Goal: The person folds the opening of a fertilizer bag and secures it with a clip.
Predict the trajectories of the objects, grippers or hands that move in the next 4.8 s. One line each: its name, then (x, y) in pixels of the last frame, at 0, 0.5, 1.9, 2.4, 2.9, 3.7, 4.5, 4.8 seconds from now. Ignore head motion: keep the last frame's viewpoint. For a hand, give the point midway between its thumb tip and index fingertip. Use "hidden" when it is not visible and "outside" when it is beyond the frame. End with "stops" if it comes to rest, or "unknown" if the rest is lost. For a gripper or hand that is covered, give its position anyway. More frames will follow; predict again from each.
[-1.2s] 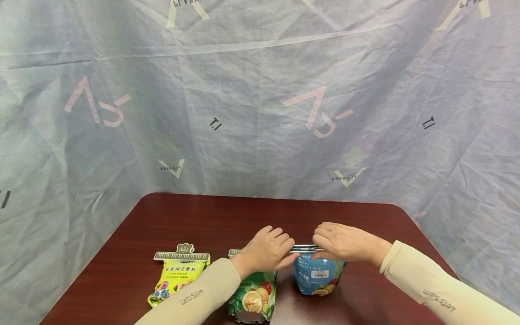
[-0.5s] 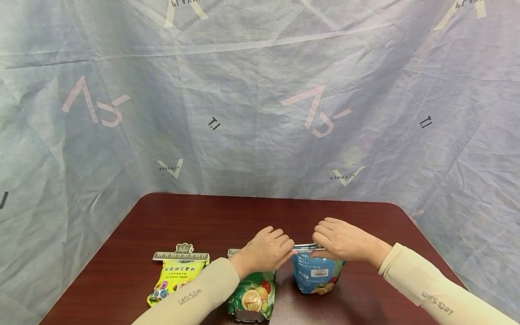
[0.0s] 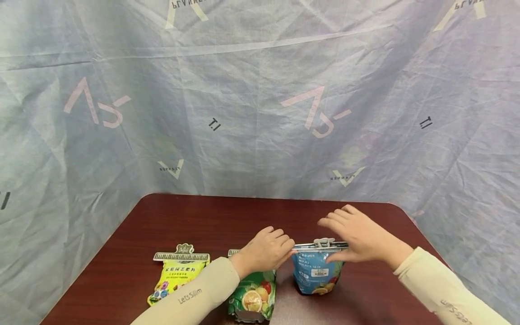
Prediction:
left hand: (293, 251) (293, 251) (294, 254) (297, 253) (298, 249) (297, 246) (294, 241) (294, 240)
right hand: (324, 244) (340, 246) (346, 249) (345, 249) (346, 247) (346, 246) (342, 241) (341, 240)

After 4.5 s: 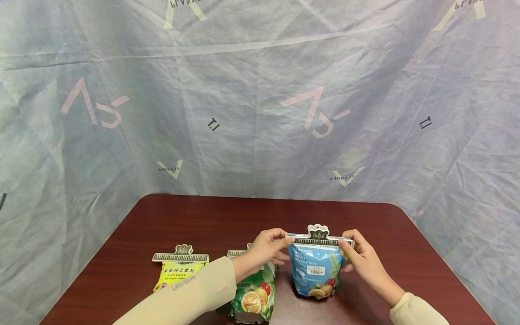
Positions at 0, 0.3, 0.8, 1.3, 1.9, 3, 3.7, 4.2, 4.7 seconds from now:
blue fertilizer bag: (316, 269) (315, 271) (317, 277) (317, 283) (316, 288) stops
piano-key patterned clip: (318, 238) (317, 238) (319, 240) (316, 244) (315, 247) (313, 252) (312, 254) stops
left hand: (293, 242) (293, 241) (295, 241) (293, 246) (294, 251) (287, 248) (287, 250) stops
right hand: (342, 241) (340, 240) (340, 242) (337, 247) (336, 252) (337, 250) (339, 252) (338, 256) (340, 256)

